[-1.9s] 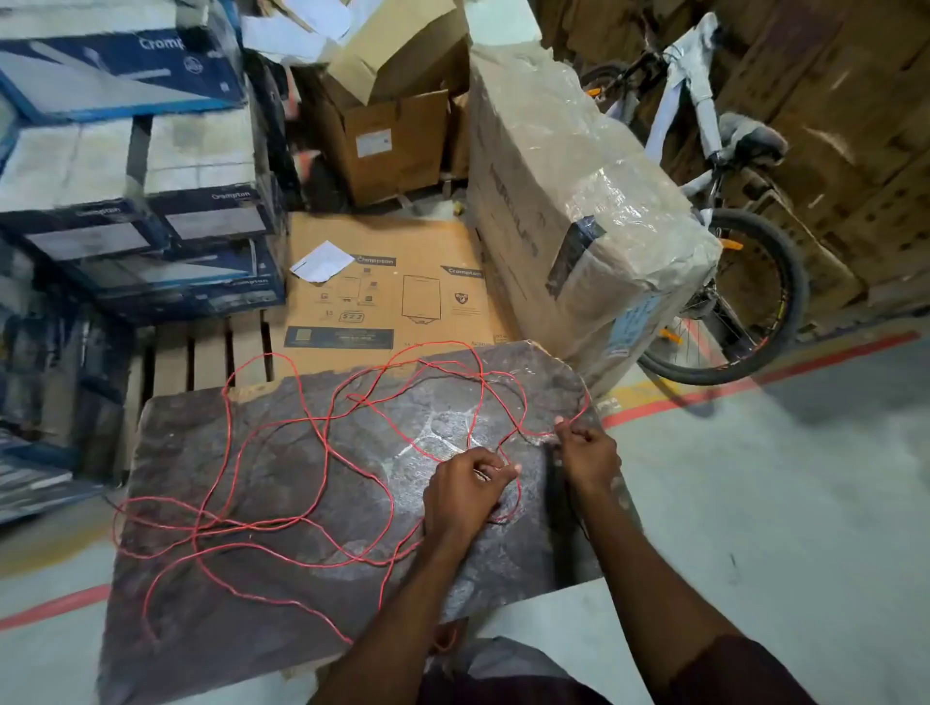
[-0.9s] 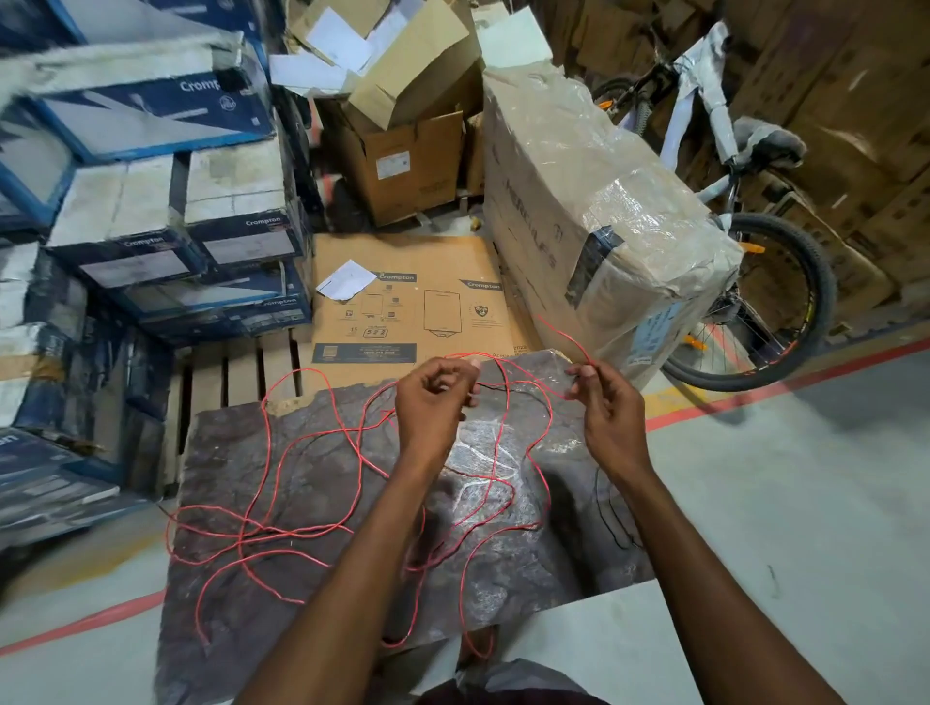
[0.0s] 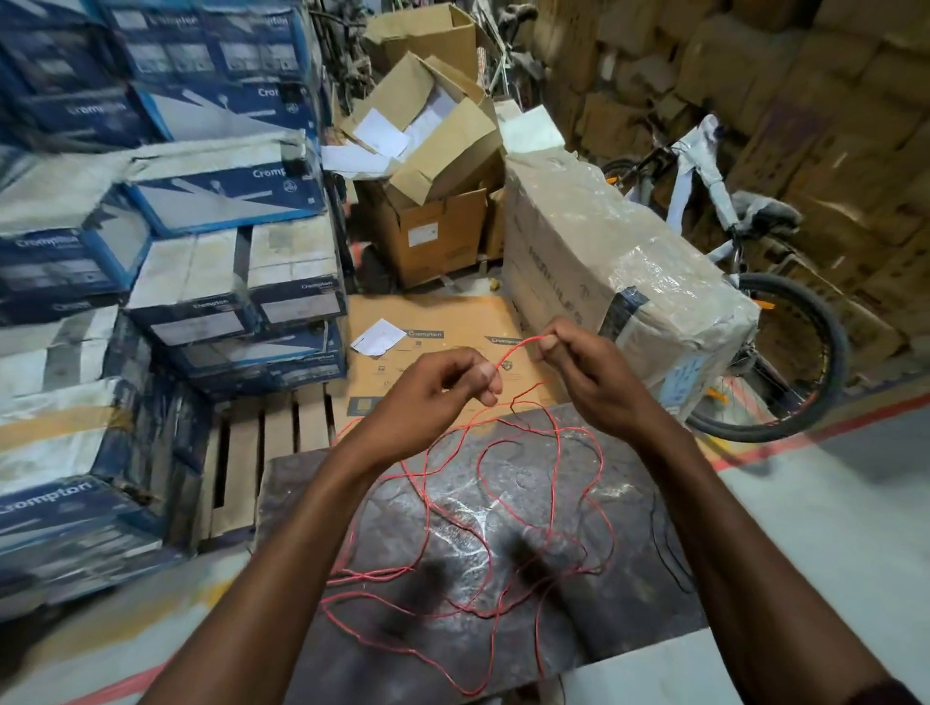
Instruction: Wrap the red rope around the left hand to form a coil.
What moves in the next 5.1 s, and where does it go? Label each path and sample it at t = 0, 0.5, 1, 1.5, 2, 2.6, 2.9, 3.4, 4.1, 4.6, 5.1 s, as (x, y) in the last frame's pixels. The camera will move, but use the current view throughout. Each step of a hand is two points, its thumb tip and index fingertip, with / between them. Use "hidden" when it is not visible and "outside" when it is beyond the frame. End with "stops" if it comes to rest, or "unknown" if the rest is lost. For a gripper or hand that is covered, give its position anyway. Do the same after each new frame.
red rope: (516, 472) (477, 462) (454, 458) (483, 468) (426, 439) (432, 384) (404, 395) (383, 343) (390, 403) (386, 437) (348, 350)
left hand: (488, 364)/(496, 392) (445, 339)/(427, 344) (450, 292)/(463, 314) (371, 231)/(381, 232) (313, 186)/(321, 189) (419, 348)/(439, 295) (418, 388)/(487, 384) (330, 242)/(333, 256) (386, 318)/(397, 282) (400, 435)/(475, 408) (343, 285)/(405, 258)
right hand: (543, 336)/(539, 358) (514, 318)/(507, 349) (481, 340)/(469, 370) (468, 373)/(465, 397) (446, 433)/(444, 477) (514, 316)/(503, 339) (505, 278)/(513, 269) (458, 395)/(453, 435) (476, 462)/(454, 441) (506, 308)/(506, 303) (477, 364)/(469, 380)

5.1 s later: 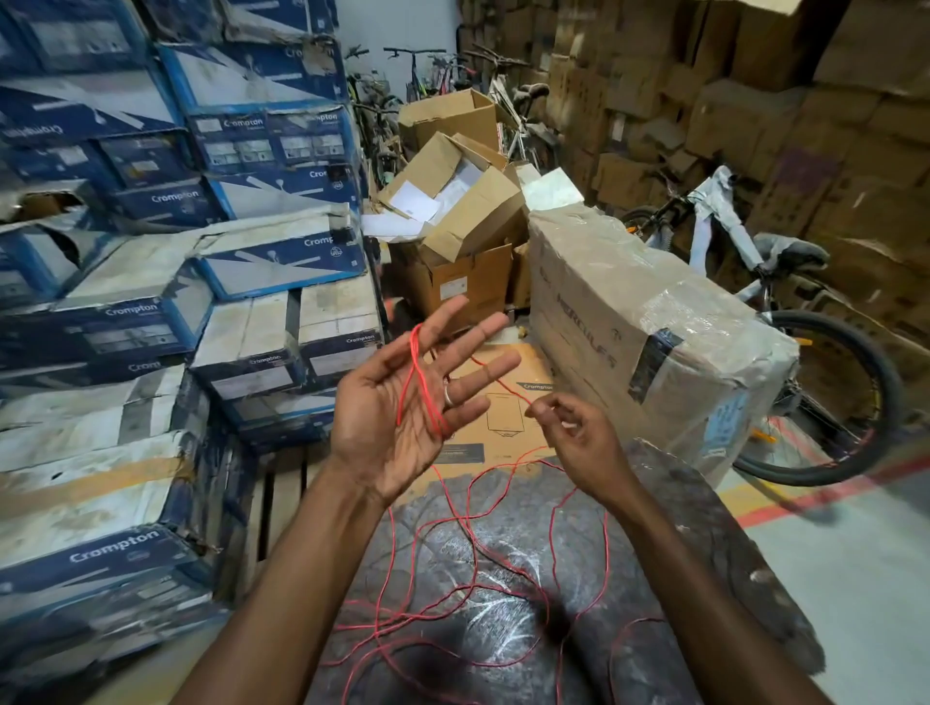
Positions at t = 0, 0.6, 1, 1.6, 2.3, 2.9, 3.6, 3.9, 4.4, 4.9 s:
red rope: (424, 392) (438, 409) (456, 422) (436, 406) (447, 374) (440, 518) (387, 350) (420, 407) (442, 478) (436, 427)
left hand: (430, 335)/(478, 310) (426, 328)/(413, 310) (489, 420)/(470, 372) (434, 340)/(492, 320) (481, 368)/(479, 319) (483, 478)/(546, 523) (336, 296)/(354, 263) (453, 409)/(459, 396) (467, 426)/(461, 457) (438, 378)/(480, 357)
right hand: (534, 403)/(527, 419) (495, 508)/(499, 536) (550, 414)/(541, 410) (500, 423)/(493, 449) (516, 489)/(502, 476) (507, 429)/(515, 429) (502, 510)/(511, 541) (530, 471)/(538, 492) (523, 411)/(526, 420) (521, 472)/(521, 517)

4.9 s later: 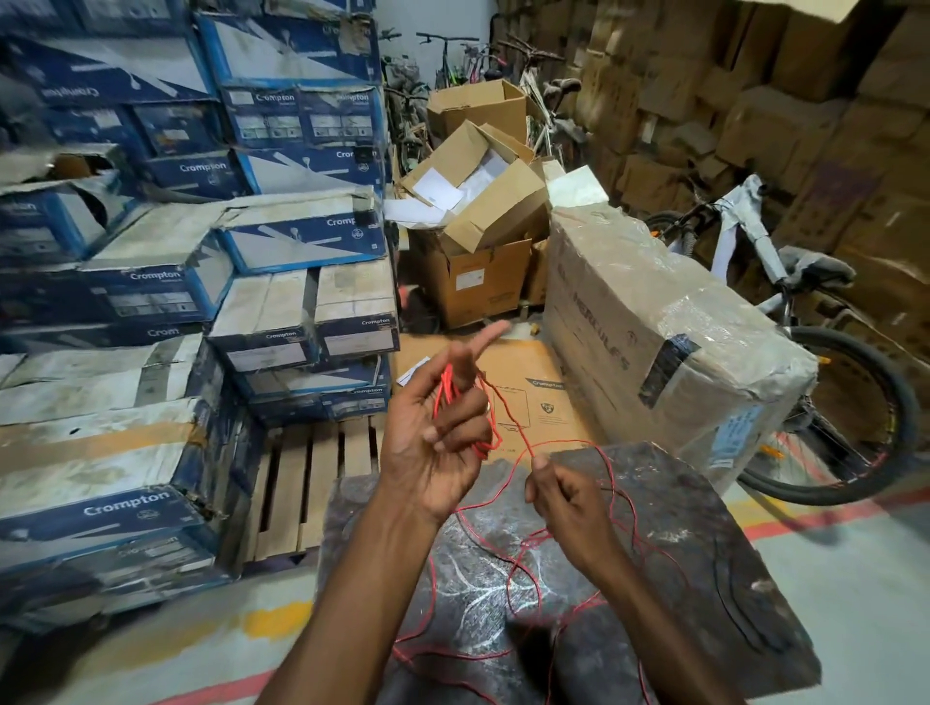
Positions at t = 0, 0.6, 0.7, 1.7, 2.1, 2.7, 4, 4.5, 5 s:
red rope: (458, 407) (427, 337) (454, 362) (476, 439) (461, 380) (476, 362) (463, 366) (450, 391) (470, 480)
left hand: (467, 358)/(507, 341) (460, 327)/(437, 283) (494, 369)/(486, 326) (475, 374)/(578, 421) (480, 314)/(546, 297) (506, 358)/(522, 360) (457, 301)/(507, 295) (493, 392)/(493, 379) (505, 406)/(609, 470)
right hand: (537, 459)/(533, 504) (528, 487)/(518, 494) (542, 468)/(530, 480) (584, 400)/(581, 424) (516, 482)/(511, 506) (582, 440)/(575, 475) (532, 492)/(543, 533) (606, 470)/(591, 476) (596, 368)/(598, 352)

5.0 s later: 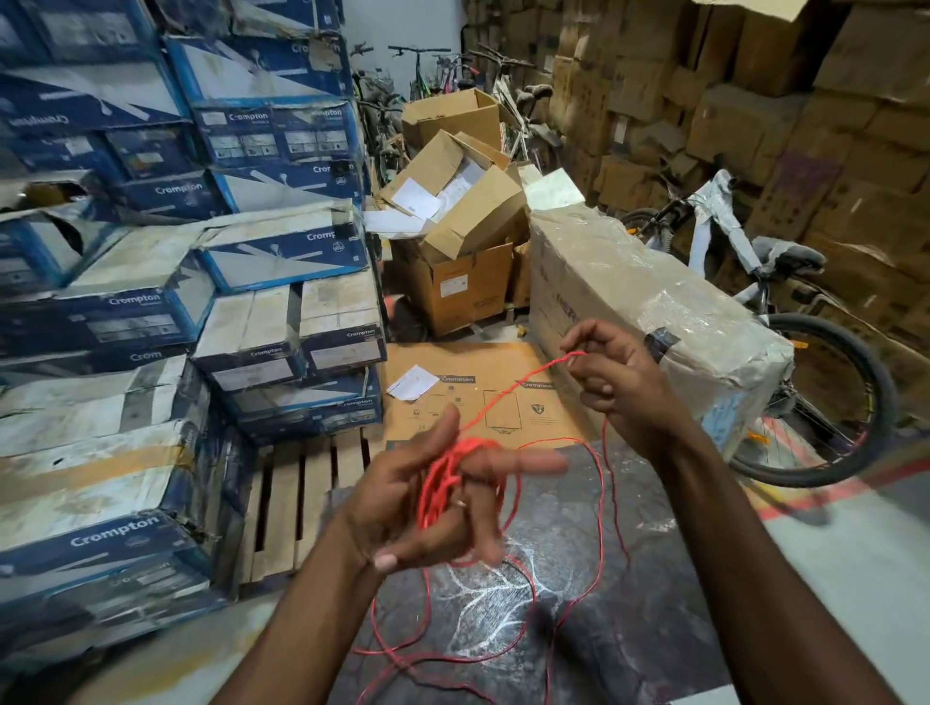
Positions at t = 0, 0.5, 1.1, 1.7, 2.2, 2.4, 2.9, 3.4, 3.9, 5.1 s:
red rope: (448, 480) (419, 358) (411, 355) (479, 439) (438, 412) (436, 409) (513, 471) (545, 472) (531, 346) (458, 344)
left hand: (473, 405)/(576, 460) (412, 293)/(455, 286) (433, 326)/(442, 300) (454, 376)/(452, 418) (415, 369)/(408, 390) (410, 360)/(424, 384) (526, 457)/(556, 515) (555, 382)/(632, 370) (536, 328)/(542, 306) (427, 288)/(463, 282)
right hand: (567, 364)/(567, 348) (512, 468)/(503, 493) (567, 472)/(543, 474) (531, 407)/(530, 423) (523, 496)/(528, 531) (537, 524)/(539, 523) (614, 383)/(614, 404) (599, 420)/(592, 427) (662, 481)/(648, 504) (555, 476)/(562, 509)

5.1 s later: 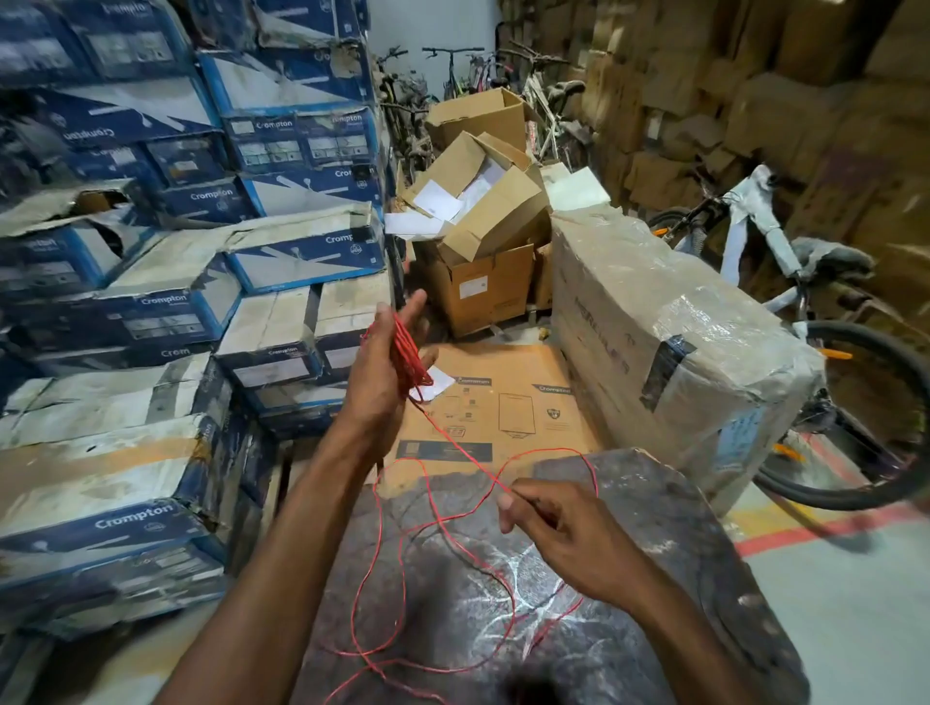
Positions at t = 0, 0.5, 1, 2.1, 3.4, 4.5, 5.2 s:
red rope: (410, 358) (479, 458) (438, 456) (452, 428) (489, 461) (501, 454) (490, 461)
left hand: (379, 300)/(424, 294) (485, 417)/(541, 451) (409, 383)/(499, 398) (493, 423)/(514, 425) (472, 404)/(442, 468) (456, 374)/(476, 438) (454, 385)/(468, 440)
right hand: (501, 495)/(509, 530) (580, 391)/(574, 418) (535, 411)/(524, 428) (537, 459)/(527, 452) (509, 458)/(528, 430) (522, 458)/(512, 444) (505, 445)/(504, 438)

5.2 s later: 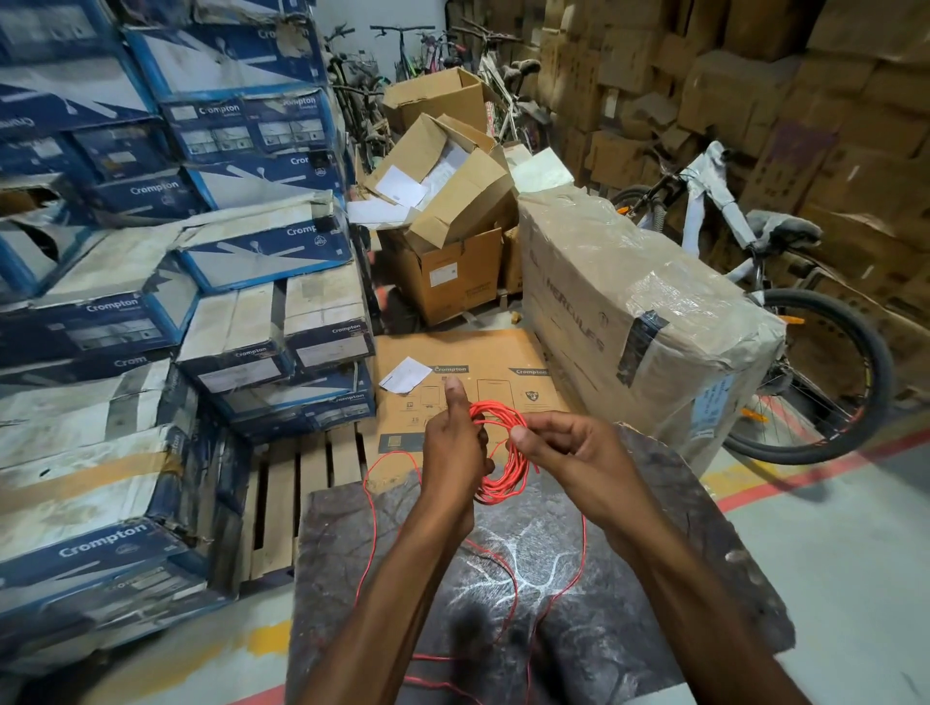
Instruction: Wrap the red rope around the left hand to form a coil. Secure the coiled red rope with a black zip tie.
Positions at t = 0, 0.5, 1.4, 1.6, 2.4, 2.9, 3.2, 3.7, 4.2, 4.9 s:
red rope: (497, 451) (490, 454) (501, 472) (517, 482) (607, 529) (633, 551) (632, 547) (623, 509) (594, 503) (589, 510)
black zip tie: (695, 560) (695, 560) (695, 560) (695, 560) (699, 553) (700, 551) (696, 541) (653, 491) (632, 525) (576, 467)
left hand: (453, 375)/(472, 431) (459, 400)/(478, 441) (466, 408)/(470, 450) (481, 422)/(485, 455) (577, 477)/(580, 504) (602, 501)/(610, 527) (600, 497)/(607, 523) (588, 455)/(599, 485) (560, 450)/(570, 482) (555, 455)/(568, 486)
right hand: (511, 433)/(510, 426) (503, 420)/(497, 416) (521, 441)/(516, 432) (537, 449)/(526, 444) (675, 542)/(675, 543) (712, 582)/(710, 587) (715, 570)/(709, 579) (674, 535)/(667, 521) (633, 542)/(628, 532) (606, 517)/(608, 494)

